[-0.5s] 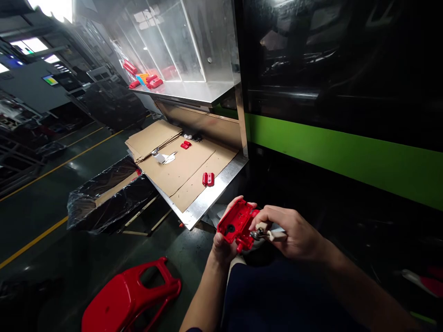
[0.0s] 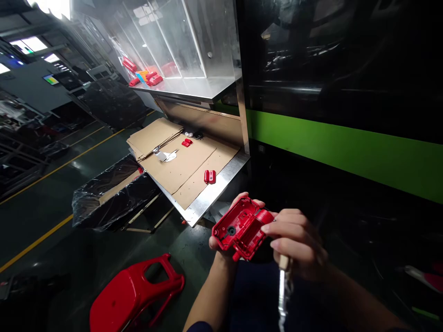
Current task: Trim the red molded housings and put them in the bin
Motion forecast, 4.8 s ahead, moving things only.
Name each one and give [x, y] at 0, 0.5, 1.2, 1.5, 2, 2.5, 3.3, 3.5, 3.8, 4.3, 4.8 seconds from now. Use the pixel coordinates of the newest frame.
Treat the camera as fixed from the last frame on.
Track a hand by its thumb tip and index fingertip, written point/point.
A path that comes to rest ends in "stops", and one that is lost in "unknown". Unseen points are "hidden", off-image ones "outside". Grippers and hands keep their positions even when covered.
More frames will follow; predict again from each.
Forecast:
red molded housing: [242, 229] [236, 225] [250, 230] [259, 233] [261, 236] [260, 237] [255, 232] [259, 231] stops
cutting pliers with pale handles: [284, 277] [355, 204] [333, 202] [310, 225] [300, 235] [300, 235] [318, 215] [305, 218] [278, 225] [273, 224] [275, 227]
left hand: [210, 239]/[244, 194] [195, 227]/[240, 203] [237, 265]/[245, 195] [274, 297]/[247, 198] [276, 305]/[248, 200] [278, 304]/[251, 204] [253, 281]/[242, 201] [260, 277]/[244, 199] [280, 275]/[244, 205] [291, 271]/[242, 209] [286, 255]/[244, 215]
right hand: [276, 250]/[270, 255] [345, 199]/[351, 198] [332, 207]/[327, 205] [314, 237]/[312, 211] [300, 241]/[302, 219] [299, 243]/[297, 218] [326, 227]/[303, 216] [309, 230]/[300, 211] [275, 228]/[274, 208] [272, 230]/[273, 211] [273, 232]/[272, 213]

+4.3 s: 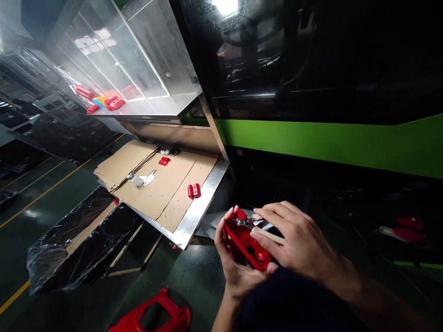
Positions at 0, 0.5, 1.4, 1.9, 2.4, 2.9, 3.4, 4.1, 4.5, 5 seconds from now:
red molded housing: [246, 240] [247, 237] [271, 258] [216, 232] [230, 232] [236, 249] [238, 258] [237, 257] [239, 262] [245, 264]
cutting pliers with pale handles: [256, 227] [257, 230] [267, 222] [310, 211] [281, 193] [242, 236] [239, 245] [239, 247] [239, 251] [240, 256]
left hand: [279, 270]/[224, 220] [275, 254]/[225, 226] [298, 300]/[246, 226] [209, 243]/[202, 214] [193, 229]/[231, 205] [206, 231]/[247, 219] [211, 236]/[250, 223] [214, 234]/[253, 224] [213, 238]/[252, 227] [217, 237]/[257, 239]
right hand: [255, 233]/[254, 213] [256, 235]/[253, 215] [261, 228]/[263, 218] [293, 213]/[293, 211] [285, 203]/[279, 194] [247, 240]/[237, 224] [246, 242]/[236, 231] [246, 241]/[236, 229] [245, 246]/[236, 233] [244, 254]/[242, 242]

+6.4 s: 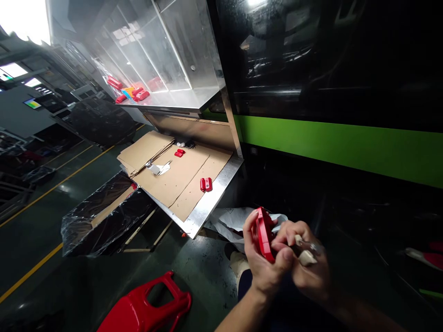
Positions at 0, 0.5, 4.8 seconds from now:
red molded housing: [264, 234] [245, 225] [216, 205]
cutting pliers with pale handles: [305, 250] [305, 175] [282, 223]
left hand: [286, 244]/[257, 212] [211, 229]/[238, 205] [195, 201]/[215, 188]
right hand: [278, 242]/[287, 246] [307, 182]/[310, 180] [280, 228]/[279, 220]

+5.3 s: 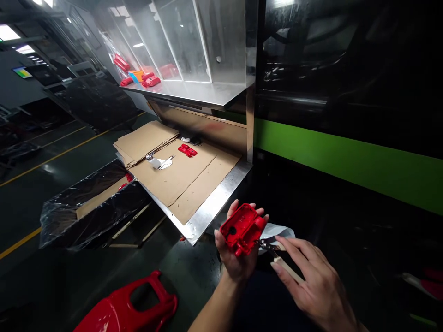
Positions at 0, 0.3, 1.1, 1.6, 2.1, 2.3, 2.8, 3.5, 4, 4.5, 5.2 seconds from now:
red molded housing: [242, 230] [247, 235] [244, 245] [241, 240] [247, 247] [258, 256] [263, 267] [267, 267] [272, 271] [273, 275] [276, 276]
cutting pliers with pale handles: [276, 253] [277, 258] [273, 266] [294, 255] [299, 253] [296, 268] [278, 262] [276, 262] [276, 259] [275, 261] [278, 262]
left hand: [212, 229]/[237, 202] [216, 237]/[238, 208] [218, 252]/[236, 216] [208, 235]/[235, 212] [216, 234]/[247, 214] [223, 234]/[259, 218] [233, 234]/[272, 229] [241, 234]/[277, 237] [246, 236]/[285, 242] [248, 240]/[287, 248] [250, 241]/[292, 254]
right hand: [277, 263]/[278, 238] [278, 269]/[280, 243] [273, 274]/[274, 256] [293, 268]/[289, 243] [302, 270]/[298, 244] [295, 281]/[295, 244] [283, 268]/[275, 237] [278, 267]/[273, 240] [279, 266]/[274, 240] [278, 269]/[274, 244] [280, 270]/[278, 248]

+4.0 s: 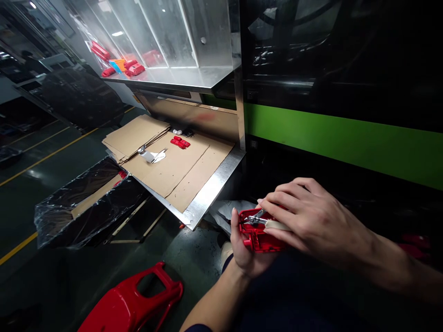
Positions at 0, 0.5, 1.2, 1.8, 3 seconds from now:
red molded housing: [260, 231] [261, 234] [263, 235] [266, 226] [240, 220]
cutting pliers with pale handles: [263, 219] [262, 222] [265, 224] [279, 222] [312, 183]
left hand: [237, 206]/[271, 207] [239, 209]/[273, 211] [241, 210]/[277, 216] [239, 207]/[271, 200] [205, 219]/[225, 190]
right hand: [265, 225]/[261, 205] [265, 228]/[261, 208] [267, 229]/[265, 213] [278, 233]/[283, 216] [305, 187]/[307, 186]

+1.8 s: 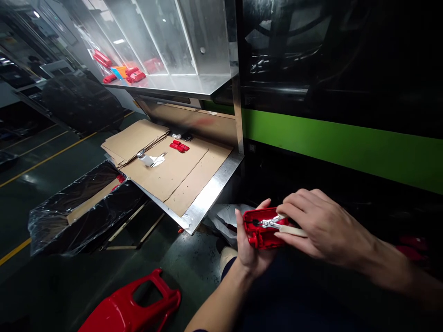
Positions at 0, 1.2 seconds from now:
red molded housing: [264, 229] [239, 223]
cutting pliers with pale handles: [277, 224] [308, 185]
left hand: [238, 210]/[269, 203] [205, 221]/[224, 193]
right hand: [276, 235]/[281, 218] [302, 189]/[304, 189]

